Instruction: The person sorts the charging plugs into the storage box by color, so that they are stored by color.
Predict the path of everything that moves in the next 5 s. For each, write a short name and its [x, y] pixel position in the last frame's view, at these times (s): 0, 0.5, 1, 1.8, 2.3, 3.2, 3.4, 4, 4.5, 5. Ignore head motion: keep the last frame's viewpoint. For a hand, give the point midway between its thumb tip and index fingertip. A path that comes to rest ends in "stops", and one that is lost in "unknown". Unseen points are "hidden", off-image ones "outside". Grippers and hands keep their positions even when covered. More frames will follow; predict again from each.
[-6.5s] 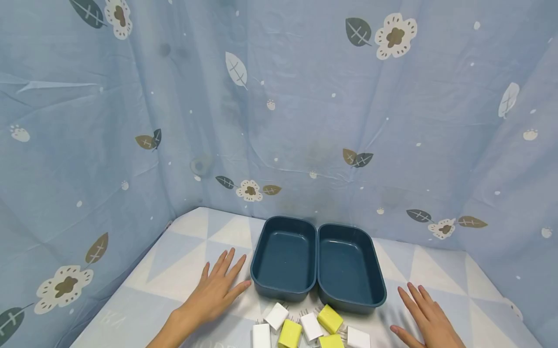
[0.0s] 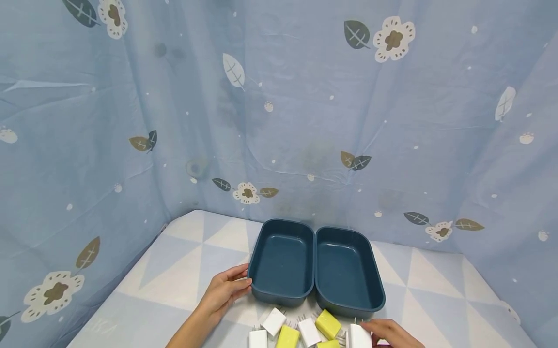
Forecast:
white charging plug: hidden [349, 316] [333, 295] [294, 277] [275, 272] [263, 278] stops

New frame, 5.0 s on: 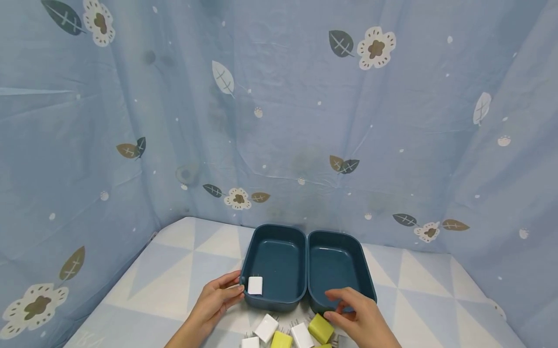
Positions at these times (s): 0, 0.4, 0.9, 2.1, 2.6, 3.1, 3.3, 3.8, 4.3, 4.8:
white charging plug: [348, 343] [348, 343] [348, 343] [350, 342] [348, 342] [346, 341] [343, 338] [340, 330] [329, 311] [314, 304]
right hand: [322, 306] [336, 333] [343, 347] [345, 347] outside [341, 347] [341, 340] [339, 329] [327, 311] [315, 304]

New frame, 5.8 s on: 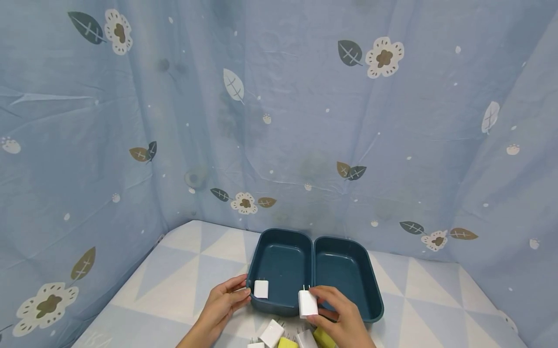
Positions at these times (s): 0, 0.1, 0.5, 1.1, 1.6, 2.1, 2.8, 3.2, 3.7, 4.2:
white charging plug: [308, 304] [305, 299] [294, 289] [283, 285] [278, 286] [276, 289] stops
right hand: [306, 303] [303, 299] [291, 290] [280, 286] [276, 289] [274, 292] [273, 290] [277, 289] [288, 301] [294, 330]

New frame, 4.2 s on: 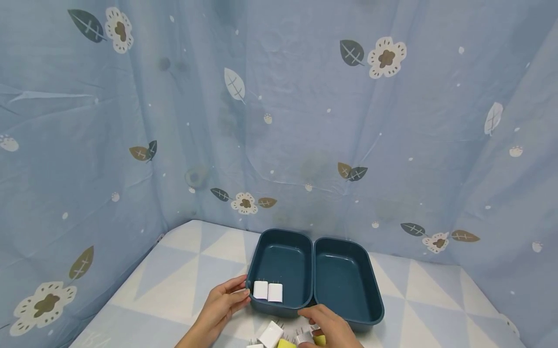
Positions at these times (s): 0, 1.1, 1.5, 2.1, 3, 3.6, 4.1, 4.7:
white charging plug: [305, 339] [306, 343] [305, 344] [306, 344] [307, 344] [311, 340] [314, 338] [314, 328]
right hand: [294, 332] outside outside outside [299, 347] [303, 343] [306, 339] [309, 329]

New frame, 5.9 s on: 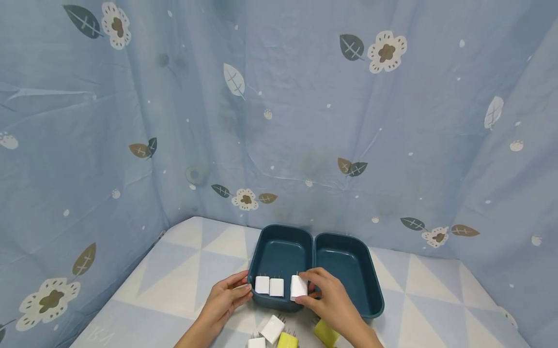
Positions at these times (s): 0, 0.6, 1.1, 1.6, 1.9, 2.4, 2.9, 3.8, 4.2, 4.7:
right hand: [293, 289] [291, 285] [287, 283] [287, 288] [287, 286] [285, 290] [282, 306] [257, 347] outside outside

